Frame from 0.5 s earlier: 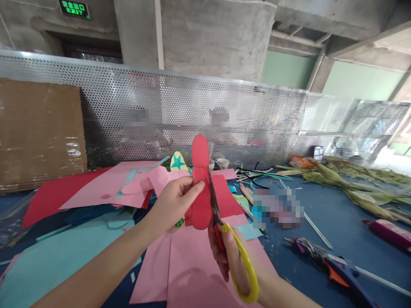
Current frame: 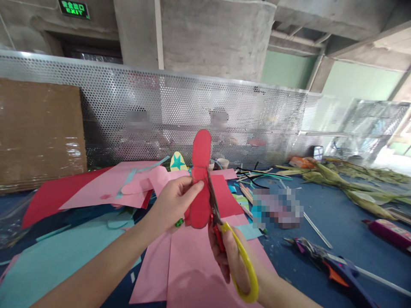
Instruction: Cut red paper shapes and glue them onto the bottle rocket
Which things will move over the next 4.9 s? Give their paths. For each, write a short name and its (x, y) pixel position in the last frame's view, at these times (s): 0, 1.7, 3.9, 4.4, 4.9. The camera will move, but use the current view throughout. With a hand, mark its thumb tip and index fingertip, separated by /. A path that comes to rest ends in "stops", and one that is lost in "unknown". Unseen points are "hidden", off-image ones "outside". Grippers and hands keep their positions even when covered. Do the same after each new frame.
red paper propeller cutout: (201, 181) (203, 187) (209, 192) stops
thin red paper offcut: hidden hidden (239, 214) (235, 211) (203, 240)
left hand: (207, 183)/(202, 195) (209, 186)/(211, 192) (207, 188)/(208, 191) (207, 187)/(205, 188) (207, 186)/(207, 187)
right hand: (218, 229)/(210, 247) (219, 232)/(208, 247) (225, 232)/(208, 243) (230, 229)/(209, 241) (222, 227)/(210, 247)

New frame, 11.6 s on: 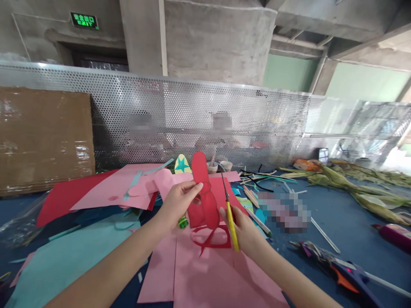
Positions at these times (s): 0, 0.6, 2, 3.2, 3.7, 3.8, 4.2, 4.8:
red paper propeller cutout: (205, 190) (218, 217) (239, 203) (256, 231) (263, 297) (264, 290) (288, 281) (291, 289)
yellow and red handled scissors: (229, 213) (228, 211) (250, 219) stops
green bottle rocket wrapped in pink paper: (167, 187) (167, 187) (186, 192) (203, 237) (202, 224) (201, 223) (207, 225) (200, 223)
left hand: (206, 185)/(206, 190) (216, 211)/(214, 207) (192, 176)/(194, 170) (197, 255)/(227, 239) (243, 274)/(249, 266) (247, 267)/(243, 263) (260, 282)/(254, 257) (299, 293)/(289, 286)
right hand: (220, 212)/(225, 221) (218, 209)/(220, 212) (236, 197)/(242, 201) (240, 210)/(244, 212) (260, 280)/(258, 283) (261, 274)/(258, 275) (281, 262)/(275, 255) (290, 289)/(280, 286)

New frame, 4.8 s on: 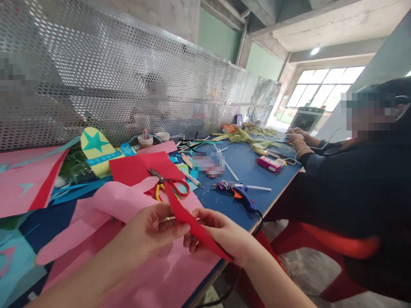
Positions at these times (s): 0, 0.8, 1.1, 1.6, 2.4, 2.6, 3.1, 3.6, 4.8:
red paper propeller cutout: (194, 225) (171, 194) (166, 193) (165, 192) (163, 192) (166, 192) (166, 192) (167, 190) (165, 187)
blue hot glue gun: (238, 191) (243, 187) (238, 199) (221, 221) (216, 224) (215, 226) (216, 223) (215, 223) (217, 218)
left hand: (195, 225)/(192, 223) (174, 197)/(172, 197) (169, 193)/(170, 193) (170, 192)/(170, 193) (174, 195)/(173, 197) (172, 197)/(173, 206) (171, 196)/(170, 214) (164, 195)/(168, 215) (163, 192)/(166, 211)
right hand: (192, 226)/(192, 226) (242, 194)/(242, 193) (225, 218)/(223, 217) (211, 236)/(210, 218) (206, 238)/(200, 222) (206, 238)/(200, 224) (204, 235)/(200, 223) (208, 233)/(203, 225) (209, 231)/(204, 222)

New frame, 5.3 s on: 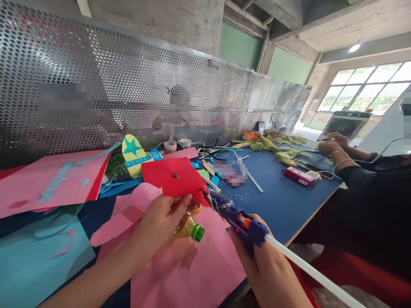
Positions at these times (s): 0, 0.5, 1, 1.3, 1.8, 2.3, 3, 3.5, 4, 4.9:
blue hot glue gun: (244, 226) (243, 228) (238, 231) (238, 228) (237, 231) (243, 225) (239, 226) (240, 232) (271, 267) (258, 272)
left hand: (197, 193)/(198, 208) (198, 191)/(197, 199) (196, 192)/(194, 209) (196, 192)/(195, 205) (196, 191)/(195, 203) (197, 191)/(193, 203) (198, 193)/(194, 207) (199, 193)/(195, 204) (192, 193)/(193, 207) (192, 192)/(191, 206)
right hand: (235, 235)/(232, 228) (234, 237)/(232, 231) (231, 244)/(227, 228) (231, 243)/(229, 230) (233, 240)/(229, 231) (233, 236)/(233, 232) (233, 239)/(231, 232) (235, 244)/(231, 236) (262, 281)/(246, 275) (247, 283)/(234, 277)

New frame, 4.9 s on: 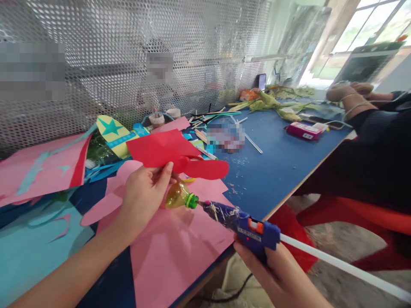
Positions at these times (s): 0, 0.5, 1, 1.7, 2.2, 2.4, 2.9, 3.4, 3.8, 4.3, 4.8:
right hand: (238, 242)/(227, 237) (239, 239)/(228, 224) (238, 244)/(227, 234) (239, 243)/(228, 228) (239, 242)/(232, 229) (240, 239)/(231, 229) (241, 238)/(234, 233) (239, 242)/(234, 240) (240, 243)/(234, 241) (239, 246)/(230, 238) (242, 245)/(231, 236)

